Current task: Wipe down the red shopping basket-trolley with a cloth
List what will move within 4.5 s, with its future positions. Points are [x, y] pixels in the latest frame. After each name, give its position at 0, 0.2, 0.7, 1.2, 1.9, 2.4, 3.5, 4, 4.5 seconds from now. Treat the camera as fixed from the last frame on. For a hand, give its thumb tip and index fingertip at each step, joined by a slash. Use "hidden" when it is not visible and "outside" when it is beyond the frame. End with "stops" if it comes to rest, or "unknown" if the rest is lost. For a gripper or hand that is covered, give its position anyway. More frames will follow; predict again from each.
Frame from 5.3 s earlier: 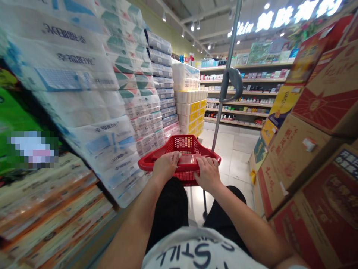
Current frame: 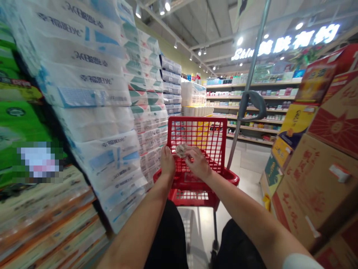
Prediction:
small grey-white cloth: [182, 151] [185, 138] [179, 147] [182, 147] [178, 148] [181, 148] [186, 142] [186, 146] [184, 147]
left hand: [167, 147]/[170, 143] [166, 147]/[167, 144] [166, 148]/[168, 146] [166, 148]/[169, 149] [167, 149]/[169, 147] [166, 149]/[169, 147] [174, 153]/[175, 141] [174, 153]/[174, 140] [173, 148]/[175, 139]
right hand: [186, 155]/[182, 153] [189, 150]/[181, 144] [183, 156]/[175, 153] [184, 158]/[176, 155] [185, 157]/[176, 154] [186, 156]/[176, 152] [188, 153]/[181, 147] stops

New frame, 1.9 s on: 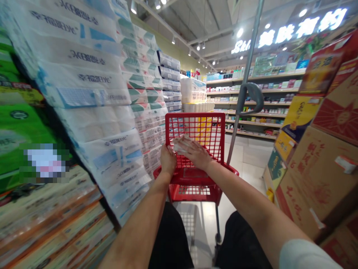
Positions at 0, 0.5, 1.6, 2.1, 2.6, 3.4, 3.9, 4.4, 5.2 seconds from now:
small grey-white cloth: [180, 145] [183, 145] [187, 138] [187, 143] [185, 144] [188, 143] [191, 140] [190, 141] [194, 140]
left hand: [169, 146]/[171, 145] [168, 146]/[171, 145] [176, 150]/[176, 138] [176, 150]/[176, 137] [175, 145]/[176, 136] [174, 149]/[177, 137] [174, 149]/[177, 137] [175, 149]/[178, 138] [177, 149]/[179, 140]
right hand: [186, 154]/[177, 151] [188, 153]/[178, 149] [190, 149]/[182, 143] [189, 151]/[181, 145] [189, 150]/[182, 142] [190, 151]/[183, 145] [192, 149]/[186, 141] [192, 150]/[185, 143] [195, 147]/[190, 138]

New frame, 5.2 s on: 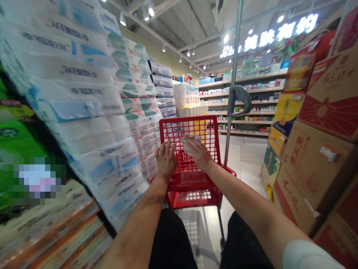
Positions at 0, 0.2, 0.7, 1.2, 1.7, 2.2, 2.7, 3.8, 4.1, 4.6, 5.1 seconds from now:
small grey-white cloth: [189, 143] [187, 141] [185, 140] [187, 143] [187, 145] [186, 147] [187, 147] [188, 139] [184, 125] [185, 139] [183, 144]
right hand: [191, 150]/[185, 142] [190, 149]/[183, 142] [189, 149]/[182, 143] [188, 152]/[182, 147] [188, 154]/[180, 149] [188, 154]/[179, 149] [188, 153]/[179, 148] [189, 147]/[184, 138] [184, 134]/[180, 122] [186, 146]/[179, 140] [186, 153]/[178, 148]

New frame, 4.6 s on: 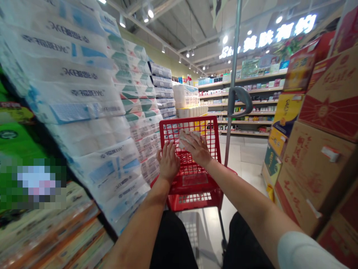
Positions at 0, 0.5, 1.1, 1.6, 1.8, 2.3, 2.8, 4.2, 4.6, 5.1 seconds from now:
small grey-white cloth: [186, 140] [184, 145] [182, 150] [184, 151] [184, 149] [186, 145] [188, 146] [189, 146] [188, 149] [188, 146]
left hand: [176, 156]/[176, 145] [179, 155]/[177, 144] [176, 152]/[171, 140] [176, 154]/[177, 141] [176, 154]/[177, 141] stops
right hand: [187, 147]/[180, 141] [187, 154]/[179, 149] [186, 156]/[176, 153] [185, 157]/[178, 153] [185, 157]/[178, 152] [186, 155]/[180, 149] [187, 154]/[181, 147] [186, 155]/[181, 148] [186, 156]/[179, 149] [186, 154]/[181, 147]

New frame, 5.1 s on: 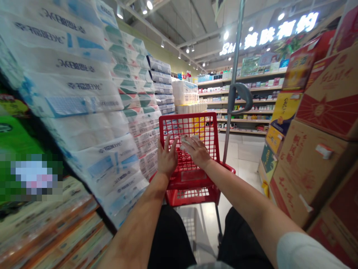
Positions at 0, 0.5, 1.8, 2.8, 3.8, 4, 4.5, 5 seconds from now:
small grey-white cloth: [187, 142] [189, 141] [191, 141] [196, 138] [196, 139] [196, 139] [197, 130] [196, 122]
left hand: [176, 151]/[177, 139] [175, 151]/[177, 139] [181, 143]/[178, 137] [182, 145]/[179, 136] stops
right hand: [185, 150]/[180, 143] [186, 149]/[181, 142] [188, 147]/[184, 139] [193, 144]/[190, 137] [196, 143]/[189, 137] [196, 143]/[190, 137] [197, 136]/[192, 128] [193, 131]/[189, 121]

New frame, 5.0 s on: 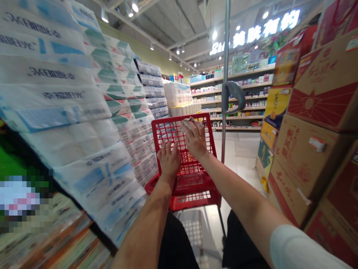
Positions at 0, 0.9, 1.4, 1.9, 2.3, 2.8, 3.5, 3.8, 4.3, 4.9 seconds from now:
small grey-white cloth: [189, 126] [188, 136] [190, 137] [193, 136] [197, 133] [201, 133] [195, 139] [192, 142] [187, 142] [184, 149]
right hand: [187, 134]/[182, 125] [186, 144]/[180, 136] [192, 144]/[186, 134] [194, 143]/[189, 134] [199, 140]/[195, 131] [204, 139]/[199, 131] [197, 146]/[190, 139] [193, 146]/[186, 141] [190, 147]/[184, 140] [186, 153]/[178, 147]

